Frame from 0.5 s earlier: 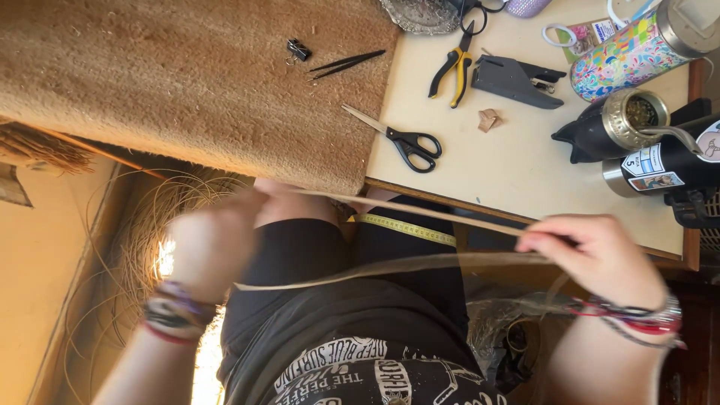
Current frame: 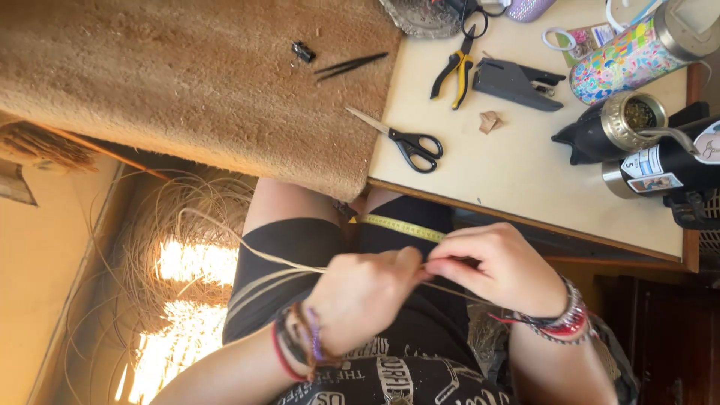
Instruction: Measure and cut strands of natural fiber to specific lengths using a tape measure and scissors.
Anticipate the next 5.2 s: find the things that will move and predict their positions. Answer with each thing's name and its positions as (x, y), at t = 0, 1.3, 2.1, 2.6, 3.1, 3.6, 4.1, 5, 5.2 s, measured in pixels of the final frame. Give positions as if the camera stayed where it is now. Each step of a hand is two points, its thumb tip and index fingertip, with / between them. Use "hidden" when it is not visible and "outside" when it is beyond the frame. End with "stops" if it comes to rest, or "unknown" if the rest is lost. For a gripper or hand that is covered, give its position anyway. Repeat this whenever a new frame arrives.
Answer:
bunch of tan fiber strands: (366, 273) (365, 260) (344, 223) (371, 206) (320, 195) (346, 240) (353, 238) (360, 205) (369, 202)
black-handled scissors: (397, 136) (397, 136) (397, 136) (394, 132) (429, 169) (388, 242) (405, 228) (405, 146) (405, 146)
left hand: (433, 276)/(405, 277) (418, 299)/(416, 202) (305, 242)/(283, 181) (365, 220)/(360, 219) (310, 210)/(312, 223) (354, 244)/(356, 262) (363, 245)/(372, 259) (365, 192)/(386, 183) (370, 192)/(390, 186)
right hand: (429, 268)/(429, 272) (418, 264)/(419, 265) (464, 233)/(456, 233) (425, 163)/(424, 154) (448, 197)/(444, 169) (396, 295)/(374, 259) (393, 264)/(391, 253) (377, 222)/(364, 218) (375, 225)/(362, 229)

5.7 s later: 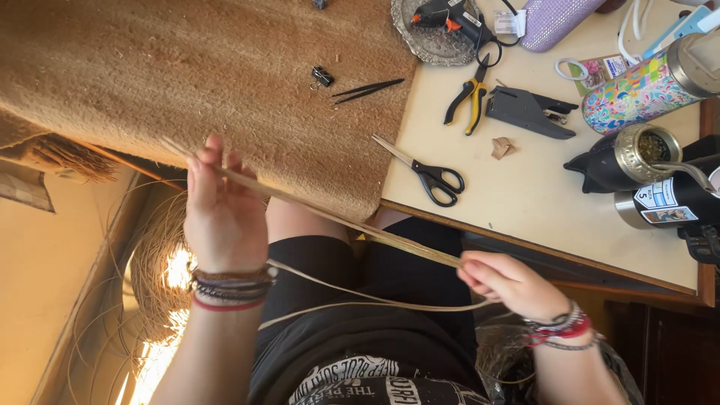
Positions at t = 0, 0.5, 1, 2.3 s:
bunch of tan fiber strands: (366, 230) (343, 293) (394, 246) (409, 229)
left hand: (191, 162)/(212, 160) (429, 290)/(412, 287) (307, 248)/(293, 218) (266, 214)/(253, 223)
right hand: (467, 260)/(470, 286) (428, 284)/(438, 300) (507, 271)/(513, 283) (554, 260)/(563, 286)

